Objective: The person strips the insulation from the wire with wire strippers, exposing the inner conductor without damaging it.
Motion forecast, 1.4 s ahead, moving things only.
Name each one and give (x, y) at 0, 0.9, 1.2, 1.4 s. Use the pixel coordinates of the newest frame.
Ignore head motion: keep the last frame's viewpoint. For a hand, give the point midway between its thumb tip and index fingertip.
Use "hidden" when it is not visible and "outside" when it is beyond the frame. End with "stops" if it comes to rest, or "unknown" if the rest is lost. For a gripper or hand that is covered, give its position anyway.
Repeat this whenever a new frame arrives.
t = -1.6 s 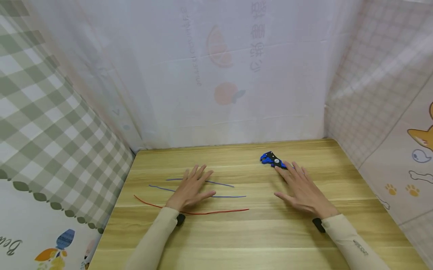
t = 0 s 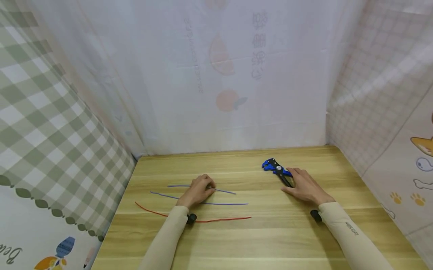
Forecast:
left hand: (219, 191) (217, 187) (217, 185) (216, 182)

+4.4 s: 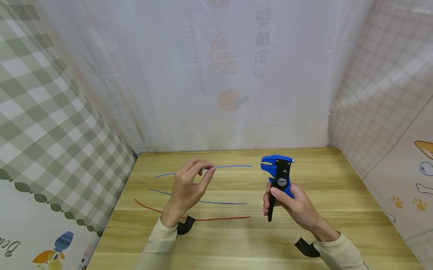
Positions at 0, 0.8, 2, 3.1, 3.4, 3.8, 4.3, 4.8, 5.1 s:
blue and black wire stripper: (282, 181) (275, 184) (270, 187) (271, 186) (272, 187) (271, 186) (271, 185) stops
right hand: (275, 193) (268, 197) (264, 199) (265, 202) stops

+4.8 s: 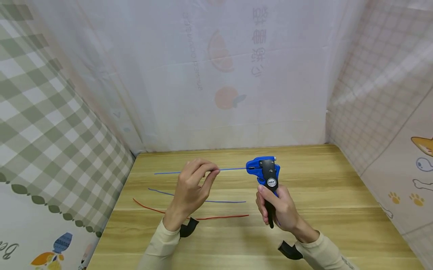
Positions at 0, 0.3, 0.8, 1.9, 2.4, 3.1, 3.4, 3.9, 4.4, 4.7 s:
blue and black wire stripper: (271, 181) (271, 181) (270, 182) (269, 183) (270, 184) (284, 179) (288, 178) (294, 181) (296, 183) (297, 183)
short blue wire: (204, 170) (203, 171) (203, 169) (201, 170) (202, 171) (195, 168) (196, 168) stops
left hand: (224, 171) (222, 171) (221, 170) (219, 171) (220, 172) (210, 169) (210, 169) (213, 170) stops
right hand: (265, 198) (265, 198) (265, 198) (264, 199) (265, 200) (278, 194) (282, 192) (287, 193) stops

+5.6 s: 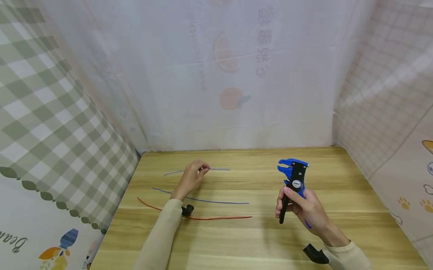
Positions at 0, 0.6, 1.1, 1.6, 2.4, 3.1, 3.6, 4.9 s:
short blue wire: (199, 169) (201, 172) (203, 174) stops
left hand: (213, 170) (216, 173) (218, 174) (221, 177) (221, 177) (221, 175) (220, 180) (222, 202)

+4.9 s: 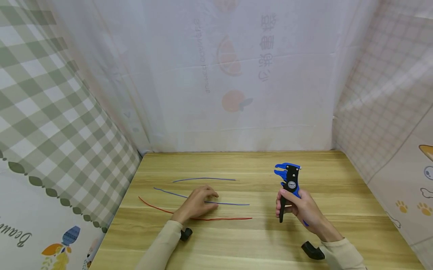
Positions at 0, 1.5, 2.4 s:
long blue wire: (202, 201) (204, 198) (204, 178)
left hand: (223, 203) (220, 201) (221, 181)

